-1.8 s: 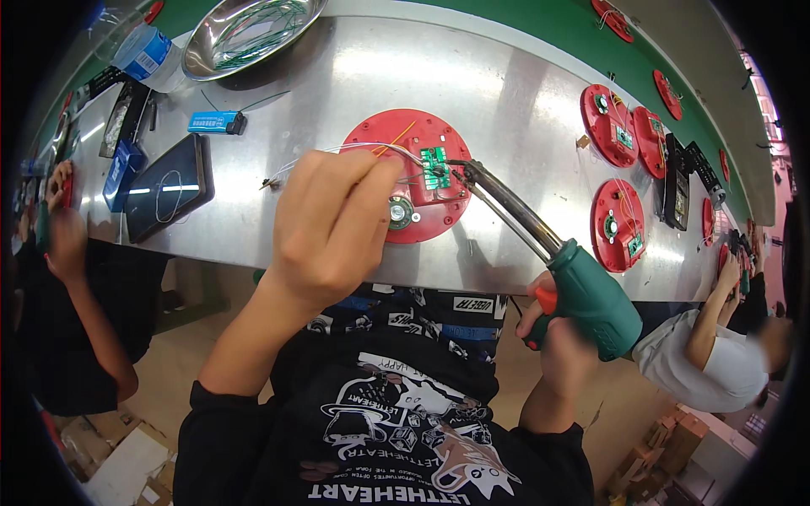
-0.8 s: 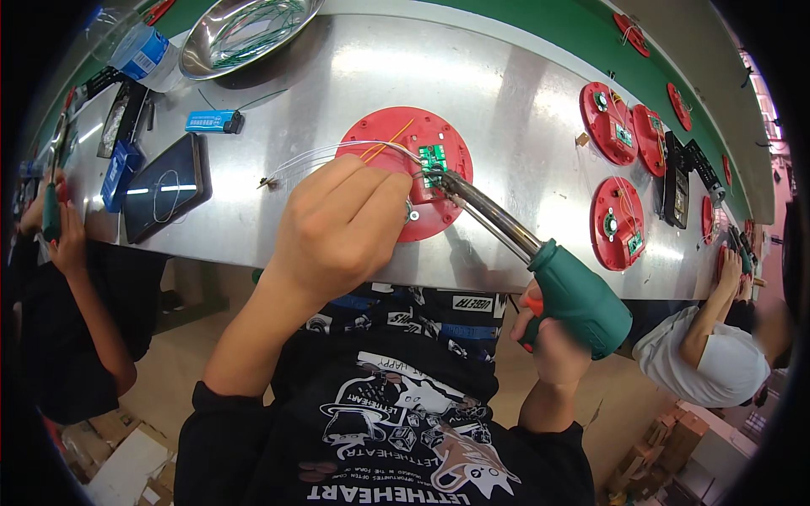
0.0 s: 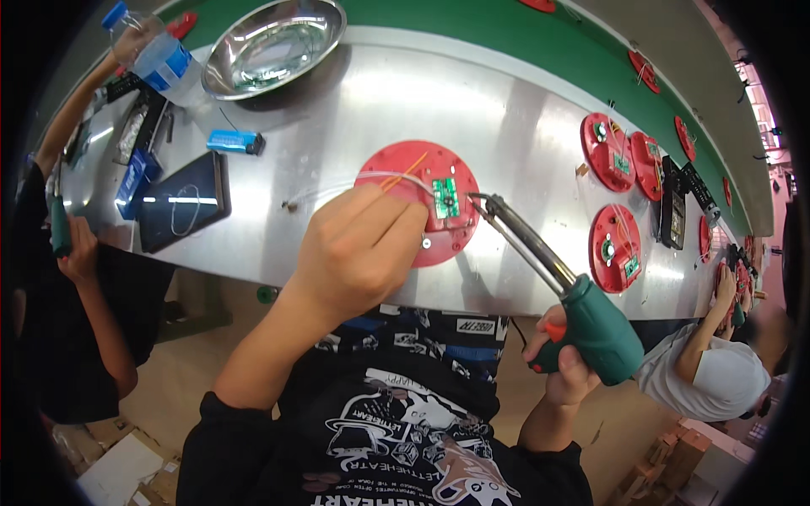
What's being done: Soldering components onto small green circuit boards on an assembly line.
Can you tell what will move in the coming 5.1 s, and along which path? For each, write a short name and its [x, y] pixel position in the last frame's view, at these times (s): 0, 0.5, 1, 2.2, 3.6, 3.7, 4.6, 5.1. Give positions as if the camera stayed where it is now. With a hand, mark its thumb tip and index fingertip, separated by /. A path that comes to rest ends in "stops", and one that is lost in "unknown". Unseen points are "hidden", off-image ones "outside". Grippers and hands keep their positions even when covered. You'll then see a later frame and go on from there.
green soldering gun: [595, 324] [662, 323] [665, 326] [668, 313] [669, 310] [674, 320] [670, 317] [666, 327]
red disc with circuit board: [420, 202] [439, 214] outside [605, 29] stops
red disc with circuit board: hidden [550, 5] [550, 5] [456, 168] [421, 198] stops
thin green wire: hidden hidden hidden hidden hidden hidden [296, 37] [369, 94]
left hand: [409, 231]/[410, 226] [417, 229]/[453, 184] [476, 9]/outside [449, 150]/[467, 125] [324, 52]/[333, 39] [320, 50]/[325, 42] [285, 22]/[291, 17] [355, 100]/[359, 91]
right hand: [567, 354]/[559, 303] [642, 326]/[634, 293] [656, 326]/[649, 297] [664, 308]/[653, 288] [660, 299]/[652, 282] [665, 311]/[656, 294] [663, 307]/[652, 288] [638, 348]/[635, 290]

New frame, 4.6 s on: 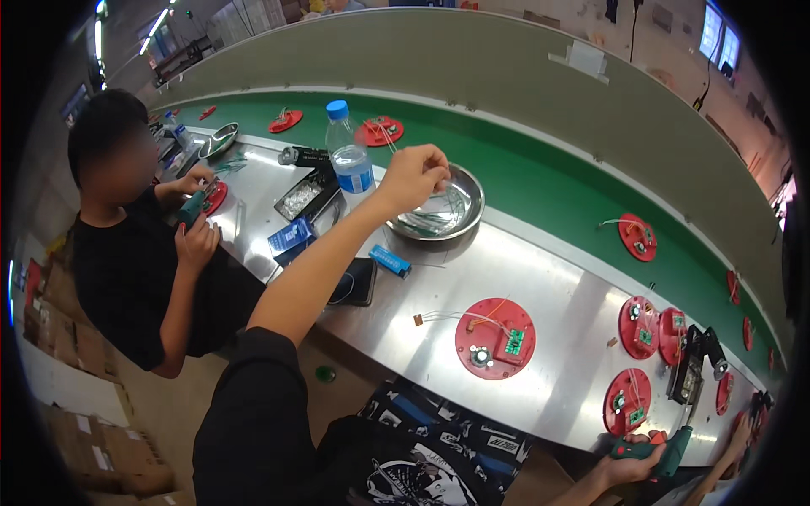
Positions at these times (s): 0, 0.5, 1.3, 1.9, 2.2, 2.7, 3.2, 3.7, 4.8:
green soldering gun: [671, 452] [653, 444] [580, 427] [593, 425] [592, 423] [591, 424] [587, 430] [581, 427] [608, 425]
thin green wire: [445, 190] [491, 262] [507, 333] [506, 333] [507, 332] [507, 332] [507, 333] [508, 333] hidden
left hand: [441, 174]/[446, 172] [483, 264]/[486, 258] [495, 335]/[498, 331] [495, 335]/[499, 329] [495, 334]/[498, 329] [478, 313]/[491, 299] [485, 334]/[504, 320] [491, 337]/[499, 331] [491, 338]/[500, 331]
right hand: [666, 443]/[660, 428] [626, 459]/[634, 419] [546, 437]/[555, 415] [562, 439]/[566, 411] [564, 437]/[563, 409] [566, 436]/[565, 409] [557, 440]/[564, 409] [551, 437]/[555, 413] [580, 437]/[579, 412]

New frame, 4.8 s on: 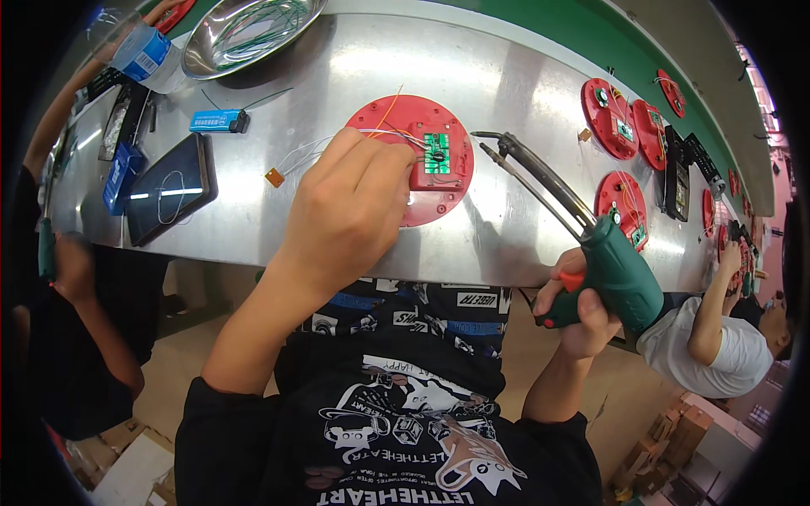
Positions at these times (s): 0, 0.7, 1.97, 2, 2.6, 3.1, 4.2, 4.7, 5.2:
green soldering gun: [616, 271] [649, 262] [649, 267] [650, 265] [648, 256] [650, 259] [570, 269] [571, 265] [580, 247]
red disc with circuit board: [413, 159] [405, 168] [689, 103] stops
red disc with circuit board: hidden outside [452, 118] [446, 127] [418, 143] stops
thin green wire: hidden hidden hidden hidden hidden [278, 11] [419, 137] stops
left hand: [397, 175]/[407, 159] [400, 181]/[405, 143] [418, 85]/[454, 61] [415, 101]/[456, 78] [272, 42]/[274, 33] [269, 5]/[272, 4] [400, 142]/[395, 137] stops
right hand: [583, 295]/[567, 252] [630, 270]/[610, 237] [633, 262]/[622, 235] [634, 263]/[624, 236] [631, 257]/[623, 231] [633, 260]/[626, 233] [519, 291]/[530, 251] [532, 291]/[524, 255] [551, 281]/[539, 241]

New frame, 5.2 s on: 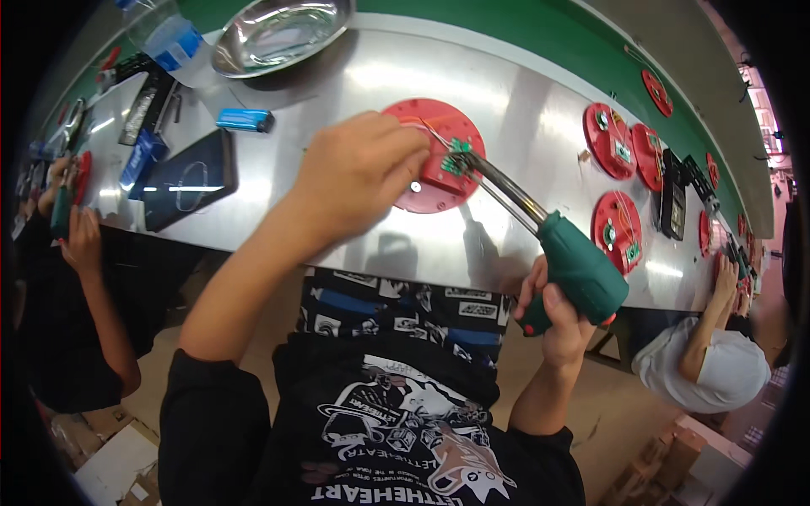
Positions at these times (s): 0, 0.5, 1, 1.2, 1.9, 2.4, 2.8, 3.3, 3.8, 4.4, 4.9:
green soldering gun: [577, 263] [582, 277] [573, 280] [573, 285] [571, 278] [590, 276] [622, 276] [643, 280] [633, 289] [634, 285] [639, 286]
red disc with circuit board: [429, 154] [429, 154] [429, 154] [429, 154] [429, 154] [429, 154] [429, 154] [480, 152] [688, 35] stops
red disc with circuit board: hidden hidden hidden hidden hidden hidden outside outside outside [430, 21] [412, 161]
left hand: [420, 157]/[418, 149] [415, 148]/[416, 139] [411, 174]/[442, 145] [417, 166]/[433, 153] [415, 170]/[429, 161] [417, 172]/[430, 162] [414, 171]/[430, 161] [452, 167]/[490, 122] outside [427, 14]/outside [404, 130]/[446, 122]
right hand: [549, 292]/[539, 257] [542, 298]/[540, 253] [538, 304]/[537, 262] [539, 304]/[537, 259] [532, 301]/[537, 270] [558, 297]/[552, 260] [597, 294]/[587, 251] [631, 286]/[609, 252] stops

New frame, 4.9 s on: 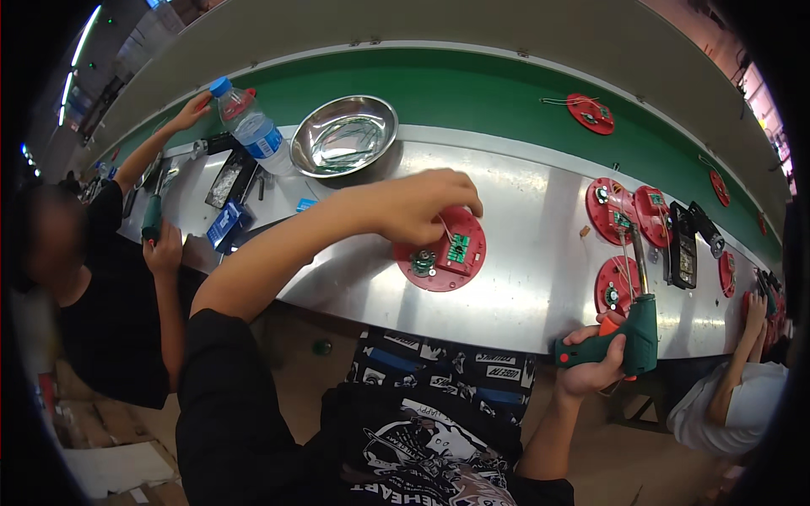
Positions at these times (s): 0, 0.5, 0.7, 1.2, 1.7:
green soldering gun: [639, 331] [641, 332] [641, 331] [642, 335] [579, 350]
thin green wire: hidden hidden hidden [354, 113] [438, 246]
left hand: [435, 222]/[466, 214] [349, 154]/[349, 153] [350, 152]/[345, 150] [344, 109]/[347, 105] [425, 251]/[430, 246]
right hand: [625, 336]/[614, 311] [625, 338]/[618, 310] [625, 335]/[617, 309] [627, 339]/[618, 311] [544, 365]/[550, 321]

